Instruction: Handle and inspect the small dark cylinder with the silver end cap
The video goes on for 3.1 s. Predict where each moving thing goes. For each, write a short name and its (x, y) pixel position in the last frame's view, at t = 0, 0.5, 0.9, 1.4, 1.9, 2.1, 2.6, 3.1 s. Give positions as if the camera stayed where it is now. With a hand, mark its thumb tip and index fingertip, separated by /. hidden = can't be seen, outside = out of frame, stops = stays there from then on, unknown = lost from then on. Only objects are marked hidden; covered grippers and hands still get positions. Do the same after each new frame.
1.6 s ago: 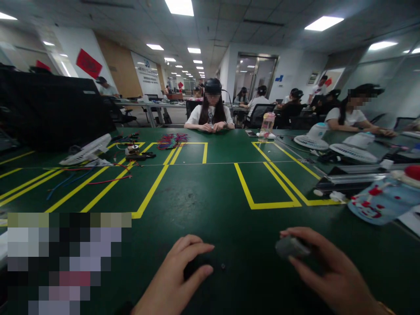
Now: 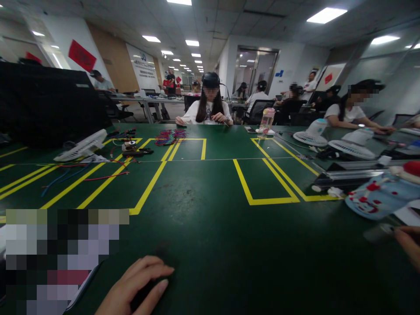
small dark cylinder with silver end cap: hidden hidden hidden (229, 256) (233, 259) (236, 259) (322, 227) (395, 238)

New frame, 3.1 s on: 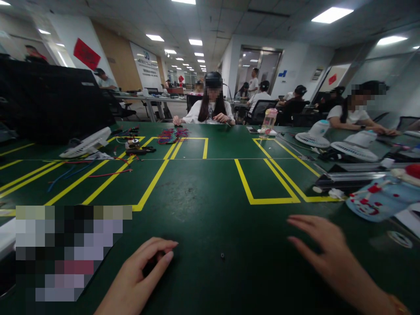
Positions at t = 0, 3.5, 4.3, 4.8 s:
small dark cylinder with silver end cap: (392, 240) hidden (235, 262) (323, 233)
left hand: (171, 255)/(176, 246) (174, 259)/(180, 252) (219, 253)/(225, 255) (179, 256)/(188, 240)

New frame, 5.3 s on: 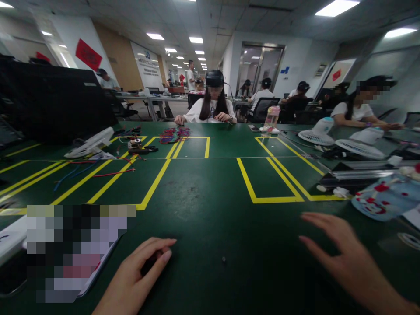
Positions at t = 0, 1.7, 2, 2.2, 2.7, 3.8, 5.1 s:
small dark cylinder with silver end cap: (400, 242) hidden (316, 233) (231, 258) (235, 255) (406, 245) hidden
left hand: (169, 254)/(175, 241) (171, 262)/(180, 249) (173, 262)/(181, 250) (173, 262)/(180, 250) (228, 247)/(233, 249) (172, 256)/(180, 246) (175, 259)/(183, 251)

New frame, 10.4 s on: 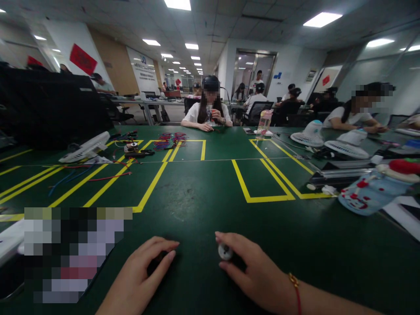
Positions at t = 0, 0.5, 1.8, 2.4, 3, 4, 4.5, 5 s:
small dark cylinder with silver end cap: (225, 251) (228, 249) (235, 248) (235, 248) (239, 243) (353, 223) (348, 223) hidden
left hand: (174, 254)/(181, 246) (224, 244)/(229, 244) (212, 254)/(219, 247) (214, 256)/(219, 247) (212, 254)/(219, 247) (166, 257)/(173, 247) (147, 261)/(153, 255) (152, 265)/(160, 260)
right hand: (226, 266)/(217, 232) (225, 269)/(223, 234) (236, 264)/(231, 239) (236, 263)/(231, 242) (240, 254)/(235, 229) (230, 243)/(226, 242) (357, 221)/(357, 220) unknown

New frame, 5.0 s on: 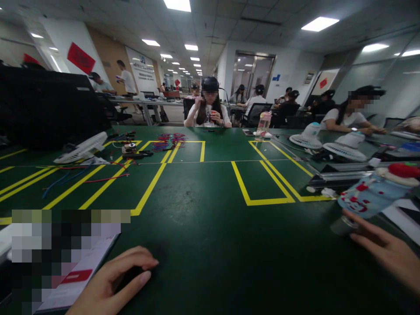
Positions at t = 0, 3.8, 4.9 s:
small dark cylinder with silver end cap: hidden (298, 226) (236, 255)
left hand: (150, 272)/(158, 266) (176, 252)/(185, 246) (219, 251)/(226, 251)

